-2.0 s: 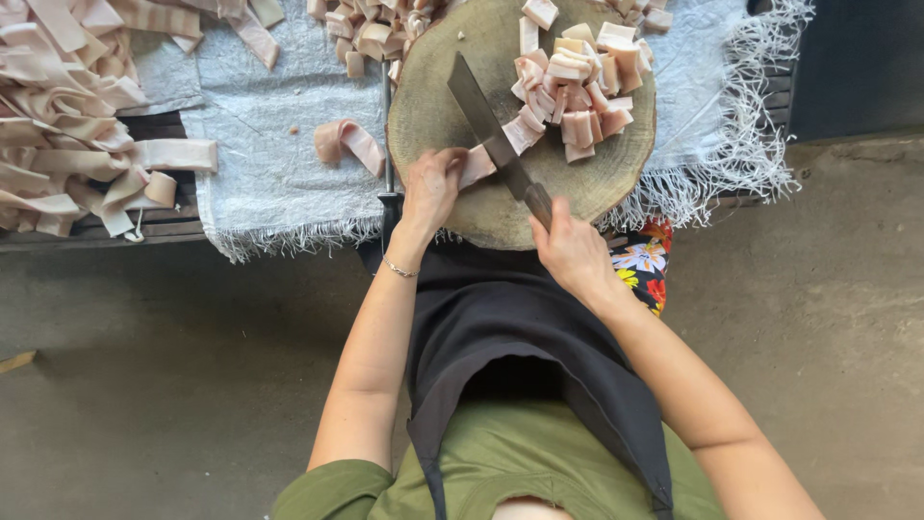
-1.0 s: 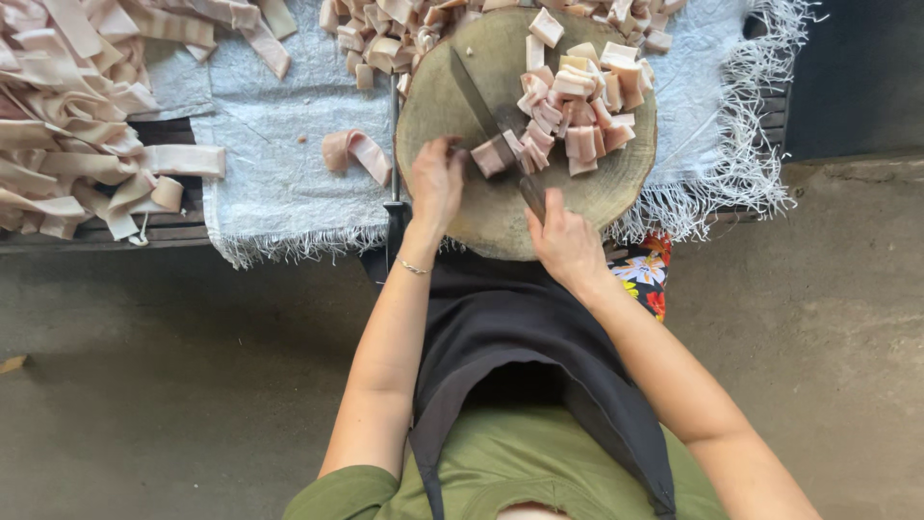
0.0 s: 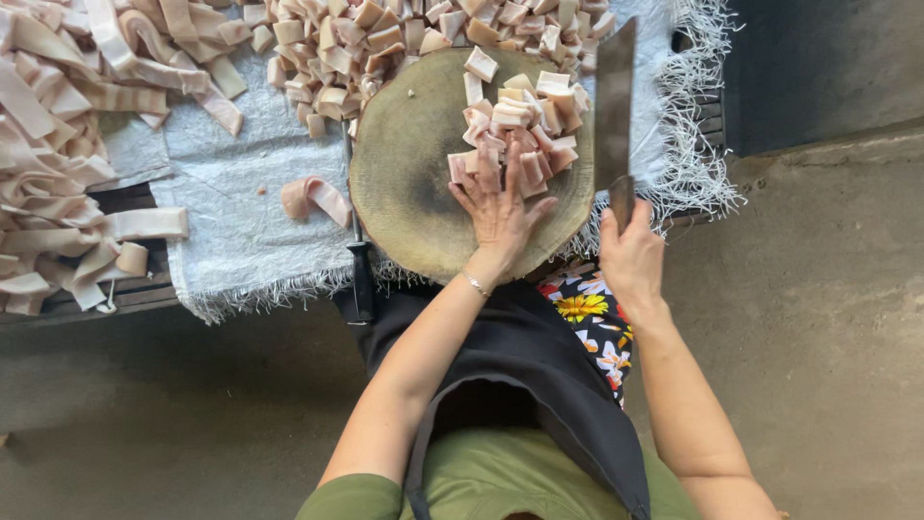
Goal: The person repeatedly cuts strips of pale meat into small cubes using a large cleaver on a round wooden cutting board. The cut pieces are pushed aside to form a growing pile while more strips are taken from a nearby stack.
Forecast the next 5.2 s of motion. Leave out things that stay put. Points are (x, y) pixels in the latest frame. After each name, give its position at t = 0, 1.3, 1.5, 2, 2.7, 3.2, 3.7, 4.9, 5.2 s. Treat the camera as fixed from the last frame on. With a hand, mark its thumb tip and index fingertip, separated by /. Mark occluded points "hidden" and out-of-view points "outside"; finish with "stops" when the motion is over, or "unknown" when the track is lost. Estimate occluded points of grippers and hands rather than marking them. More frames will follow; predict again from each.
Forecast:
large cleaver: (615, 123) (596, 84) (595, 95) (589, 100) (581, 134) (553, 130) (514, 145) (496, 145) (542, 105)
pink meat strip: (316, 198) (316, 198) (316, 198) (316, 198) (300, 191) (471, 162) (467, 176) (459, 178) (472, 172)
left hand: (550, 199)/(512, 149) (506, 101)/(539, 66) (461, 7)/outside (270, 76)/(258, 57) (301, 191)/(295, 179) (436, 178)/(429, 173) (424, 185)/(420, 179) (430, 185)/(426, 176) (442, 182)/(440, 170)
right hand: (601, 216)/(621, 207) (595, 167)/(614, 154) (596, 181)/(613, 170) (589, 186)/(609, 174) (583, 213)/(602, 202) (572, 210)/(587, 198) (544, 210)/(561, 195) (528, 217)/(544, 202) (553, 194)/(572, 184)

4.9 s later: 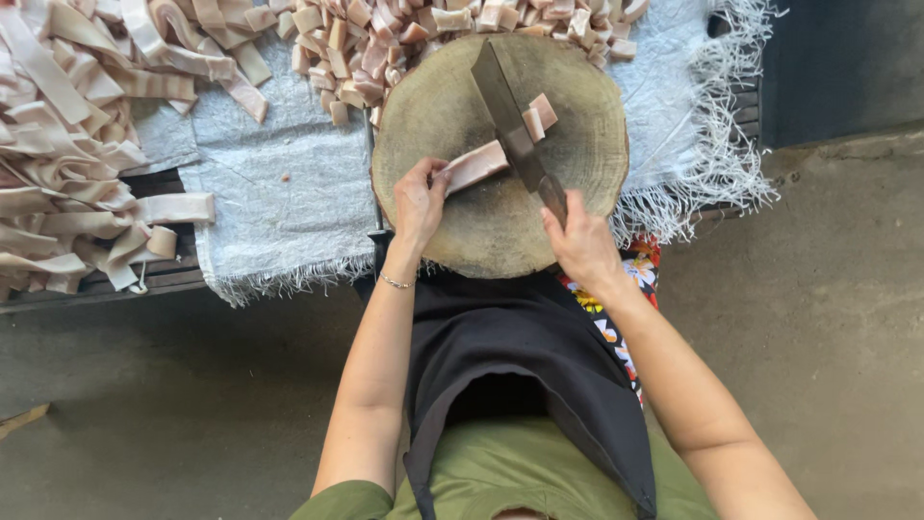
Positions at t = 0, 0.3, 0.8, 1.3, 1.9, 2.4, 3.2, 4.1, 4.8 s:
large cleaver: (515, 130) (565, 89) (524, 98) (499, 134) (487, 142) (545, 127) outside (490, 87) (343, 13)
pink meat strip: (476, 165) (490, 159) (491, 162) (480, 171) (473, 179) (517, 149) hidden hidden hidden
bunch of pale meat strips: (79, 170) (79, 170) (79, 170) (79, 170) (79, 170) (79, 170) (79, 170) (103, 197) (215, 140)
left hand: (446, 171)/(443, 161) (459, 167)/(456, 155) (462, 169)/(460, 161) (464, 170)/(463, 166) (462, 178)/(455, 160) (512, 176)/(484, 121) outside (81, 122)/(6, 113) (100, 125)/(47, 117)
right hand: (545, 205)/(562, 191) (572, 181)/(593, 172) (557, 194)/(573, 176) (530, 211)/(547, 195) (528, 215)/(542, 208) (560, 214)/(578, 195) (486, 58)/(503, 37) (515, 160)/(533, 138) (396, 89)/(411, 64)

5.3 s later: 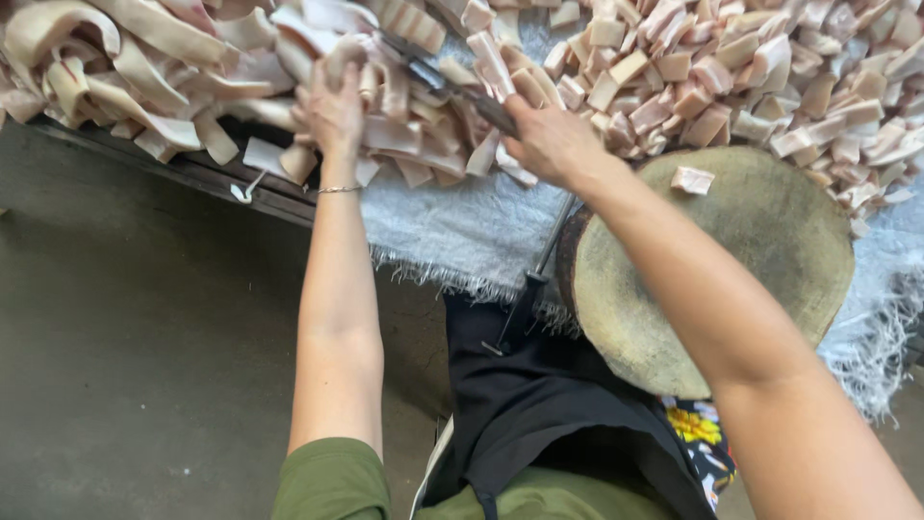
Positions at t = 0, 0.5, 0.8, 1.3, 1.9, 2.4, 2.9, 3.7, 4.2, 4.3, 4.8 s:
large cleaver: (440, 79) (608, 177) (732, 239) (792, 234) (829, 304) (807, 328) (780, 309) (795, 303) (762, 304) (790, 306) (754, 302)
bunch of pale meat strips: (397, 108) (508, 167) (532, 179) (523, 186) stops
flat pale meat strip: hidden hidden hidden hidden (575, 219) (698, 297) (701, 302) (697, 299) stops
left hand: (358, 67)/(329, 57) (540, 175)/(526, 146) (602, 243)/(623, 207) (314, 162)/(267, 150) (558, 234)/(578, 211) (639, 301)/(645, 292) (654, 289)/(645, 280) (657, 286)/(649, 274) (670, 287)/(662, 279) (673, 288)/(665, 280) (682, 287)/(677, 281)
right hand: (508, 134)/(519, 110) (652, 276)/(670, 250) (737, 356)/(761, 332) (784, 325)/(806, 324) (794, 394)/(815, 389) (778, 403)/(799, 393) (755, 395)/(781, 388) (770, 392)/(784, 381) (743, 390)/(760, 379) (765, 392)/(778, 382) (734, 387)/(756, 375)

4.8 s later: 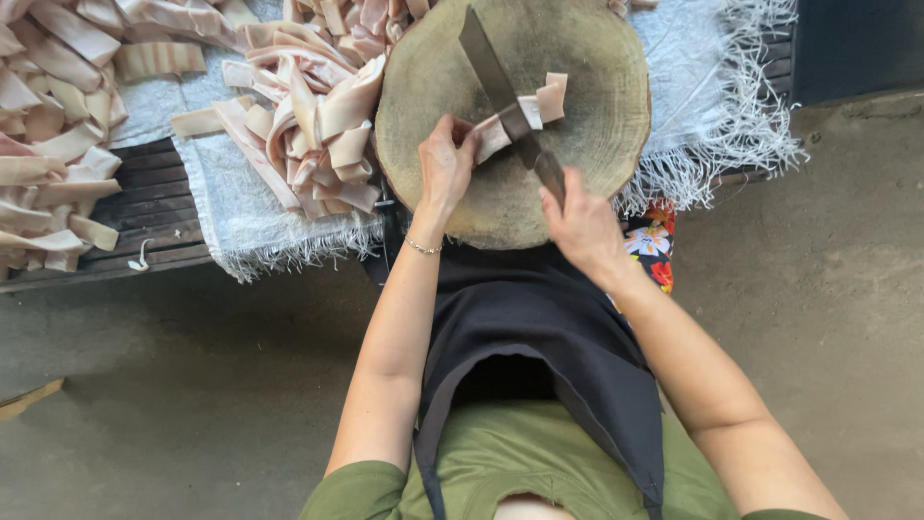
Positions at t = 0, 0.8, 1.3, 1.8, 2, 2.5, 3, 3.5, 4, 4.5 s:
large cleaver: (510, 104) (522, 81) (498, 135) (567, 85) (565, 86) (559, 86) (536, 58) (562, 64) (541, 88) (513, 107)
long pale meat strip: hidden hidden (333, 96) (304, 83) (320, 84) (499, 118) (502, 120) (490, 130) (486, 135) (483, 140)
left hand: (473, 131)/(470, 130) (453, 135)/(455, 129) (337, 131)/(319, 91) (282, 93)/(287, 98) (300, 72)/(313, 95) (453, 148)/(444, 140) (446, 141)/(438, 131) (442, 146)/(436, 139) stops
right hand: (543, 188)/(560, 167) (550, 174)/(566, 156) (546, 209)/(561, 189) (590, 174)/(613, 160) (588, 173)/(612, 160) (581, 175)/(603, 157) (562, 169)/(587, 146) (587, 160)/(600, 150) (570, 170)/(587, 153) (546, 178)/(567, 161)

